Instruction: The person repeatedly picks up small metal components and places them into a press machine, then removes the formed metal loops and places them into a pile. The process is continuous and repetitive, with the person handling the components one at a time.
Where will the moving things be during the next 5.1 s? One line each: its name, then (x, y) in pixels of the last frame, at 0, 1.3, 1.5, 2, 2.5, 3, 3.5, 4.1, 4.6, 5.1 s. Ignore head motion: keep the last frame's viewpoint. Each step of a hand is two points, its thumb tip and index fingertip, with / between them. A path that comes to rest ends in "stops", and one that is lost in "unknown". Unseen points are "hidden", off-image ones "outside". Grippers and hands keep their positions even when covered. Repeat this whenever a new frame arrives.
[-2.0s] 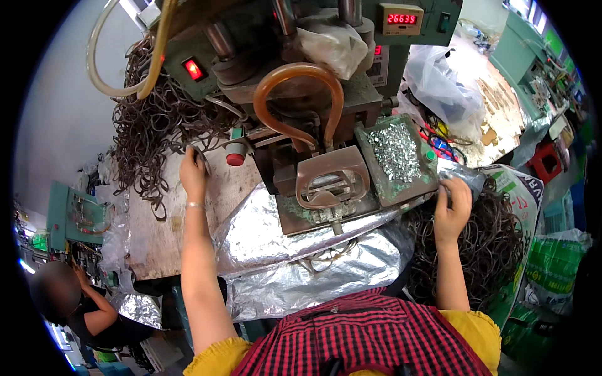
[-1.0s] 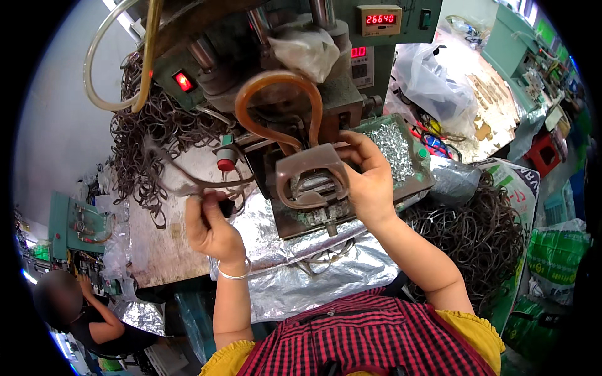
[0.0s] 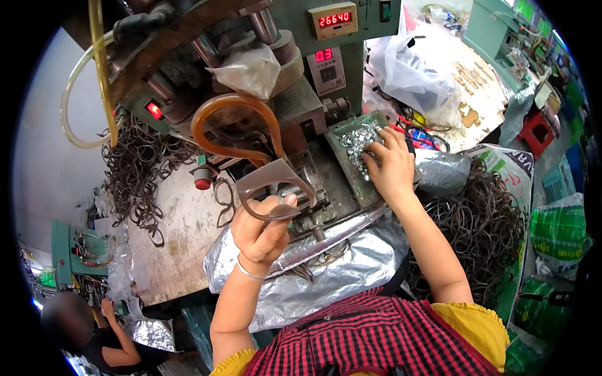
brown eyeglass frame: (275, 192) (280, 195) (283, 194) (303, 263) hidden hidden hidden hidden hidden hidden
brown eyeglass frame: (224, 202) (180, 193) (205, 205) (186, 193) (273, 196) (274, 201) (292, 188) stops
left hand: (282, 207)/(292, 199) (193, 197)/(198, 193) (200, 217)/(201, 210) (216, 215)/(211, 202) (280, 208)/(290, 204) (272, 219)/(281, 209) (322, 360)/(319, 341) (179, 268)/(165, 252) (183, 180)/(179, 163) (180, 163)/(180, 149)
right hand: (369, 154)/(372, 148) (336, 160)/(331, 151) (309, 170)/(313, 143) (315, 195)/(305, 154) (376, 149)/(380, 145) (370, 159)/(374, 153) (376, 157)/(382, 162) (376, 157)/(375, 151) (301, 172)/(302, 139) (297, 169)/(306, 140)

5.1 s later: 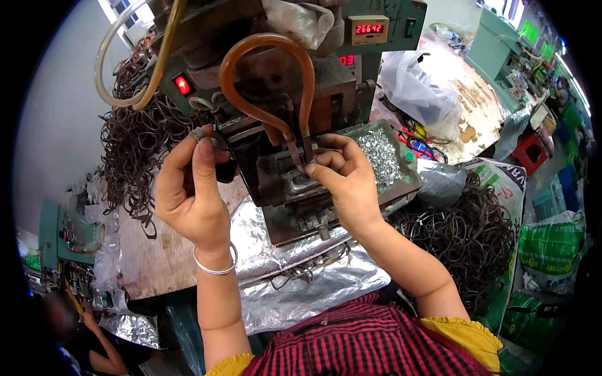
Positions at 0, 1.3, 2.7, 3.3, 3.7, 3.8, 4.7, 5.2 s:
tangled pile of brown eyeglass frames: (143, 136) (143, 124) (150, 140) (158, 149) (135, 170) (134, 174) (155, 168) (166, 164)
brown eyeglass frame: hidden hidden hidden hidden hidden hidden (124, 213) (129, 224)
left hand: (201, 145)/(201, 131) (108, 182)/(107, 188) (153, 168)/(168, 178) (173, 215)/(162, 202) (182, 227)/(175, 213) (178, 222)/(172, 210) (114, 225)/(110, 215) (123, 230)/(123, 228)
right hand: (311, 166)/(320, 140) (131, 130)/(122, 125) (183, 118)/(185, 108) (204, 186)/(200, 172) (180, 226)/(165, 215) (179, 236)/(161, 225) (171, 232)/(172, 210) (179, 227)/(178, 216)

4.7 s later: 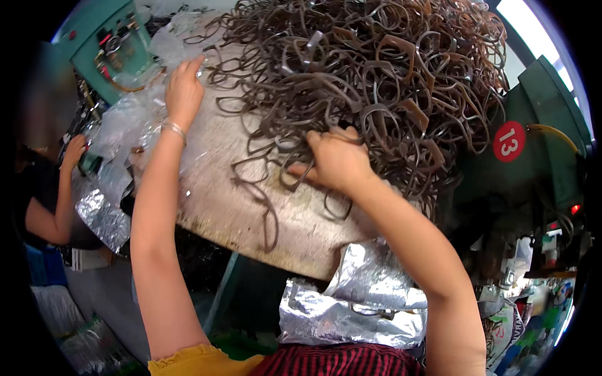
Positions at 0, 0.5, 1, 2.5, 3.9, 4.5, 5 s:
tangled pile of brown eyeglass frames: (362, 85) (373, 96) (408, 116) stops
brown eyeglass frame: (216, 72) (208, 87) (191, 160) (522, 259) (515, 276) (515, 276) (472, 254)
brown eyeglass frame: (261, 211) (261, 211) (261, 211) (261, 211) (274, 203) (255, 209) (384, 236)
left hand: (193, 74)/(201, 58) (194, 91)/(195, 86) (183, 176)/(178, 159) (503, 283)/(523, 284) (293, 223)/(280, 203) (294, 232)/(260, 211) (389, 260)/(384, 226)
right hand: (296, 169)/(319, 143) (305, 168)/(321, 157) (343, 203)/(342, 179) (491, 275)/(494, 276) (501, 263)/(499, 258) (498, 294)/(500, 288) (510, 274)/(518, 257)

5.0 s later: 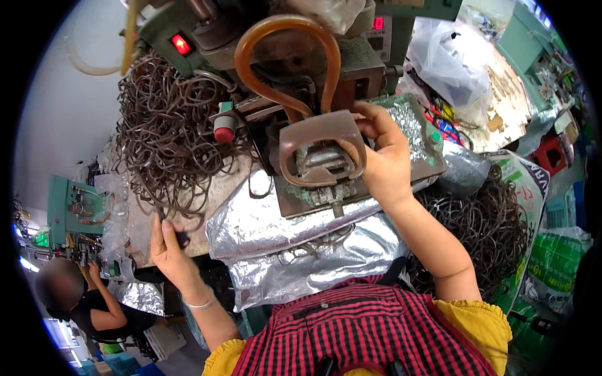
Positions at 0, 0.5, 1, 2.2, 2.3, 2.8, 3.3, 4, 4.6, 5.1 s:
brown eyeglass frame: (322, 150) (293, 262) (293, 262) (293, 262) (293, 262) (293, 262) hidden hidden hidden hidden
brown eyeglass frame: (162, 214) (245, 150) (305, 148) (391, 132) (391, 132) (332, 139) (323, 252) hidden hidden hidden
brown eyeglass frame: hidden hidden hidden hidden hidden (186, 130) (201, 178) (292, 156) (389, 145) (389, 145)
left hand: (169, 224)/(162, 210) (263, 177)/(268, 159) (304, 171)/(321, 164) (163, 152)/(164, 145) (156, 144)/(154, 134) (176, 127)/(193, 139) (203, 190)/(200, 173) (305, 170)/(325, 165) (294, 273)/(288, 265) (140, 172)/(137, 161)
right hand: (341, 138)/(348, 109) (385, 170)/(386, 134) (404, 125)/(411, 123) (455, 164)/(455, 158) (468, 185)/(468, 177) (339, 133)/(345, 105) (349, 157)/(344, 113) (398, 120)/(404, 116) (412, 130)/(414, 124) (408, 121)/(407, 115)

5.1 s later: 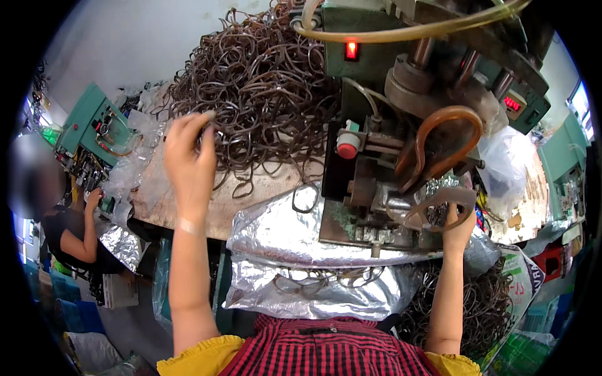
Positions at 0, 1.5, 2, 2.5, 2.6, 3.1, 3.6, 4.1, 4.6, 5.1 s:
brown eyeglass frame: hidden (245, 133) (363, 189) (360, 184) (387, 184) (443, 188) (443, 188) (380, 193) (355, 279) hidden
brown eyeglass frame: hidden hidden hidden hidden hidden (283, 178) (234, 187) (274, 175) (269, 123) (377, 194)
left hand: (207, 134)/(209, 121) (247, 159)/(248, 140) (380, 212)/(398, 210) (371, 208)/(389, 210) (370, 214)/(387, 214) (262, 189)/(275, 180) (232, 189)/(234, 183) (268, 189)/(266, 177) (305, 160)/(304, 136) (377, 211)/(396, 212)
right hand: (453, 198)/(455, 192) (420, 219)/(429, 187) (440, 219)/(449, 216) (433, 188)/(437, 184) (425, 181)/(430, 174) (448, 194)/(450, 189) (469, 263)/(471, 258) (408, 191)/(418, 173) (407, 203)/(419, 172) (441, 205)/(448, 203)

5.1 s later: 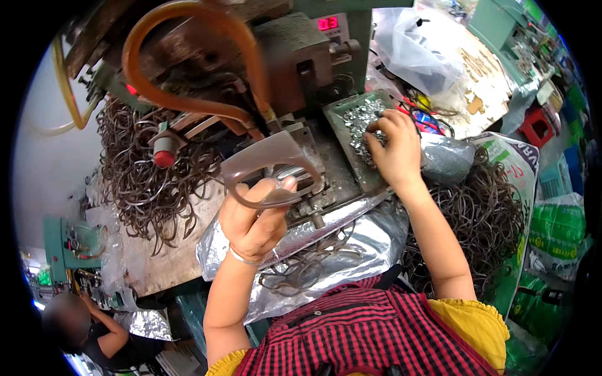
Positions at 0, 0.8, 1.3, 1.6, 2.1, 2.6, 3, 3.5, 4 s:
brown eyeglass frame: (271, 172) hidden hidden hidden (290, 166) (290, 276) hidden hidden hidden
brown eyeglass frame: hidden hidden hidden hidden (195, 200) (235, 158) (284, 165) (357, 133) (370, 129)
left hand: (275, 190)/(287, 184) (235, 193)/(230, 183) (250, 186)/(248, 179) (221, 188)/(221, 180) (186, 214)/(183, 199) (246, 196)/(249, 179) (277, 186)/(294, 177) (295, 195)/(298, 181) (191, 178)/(186, 171)
right hand: (372, 135)/(378, 128) (398, 125)/(400, 110) unknown

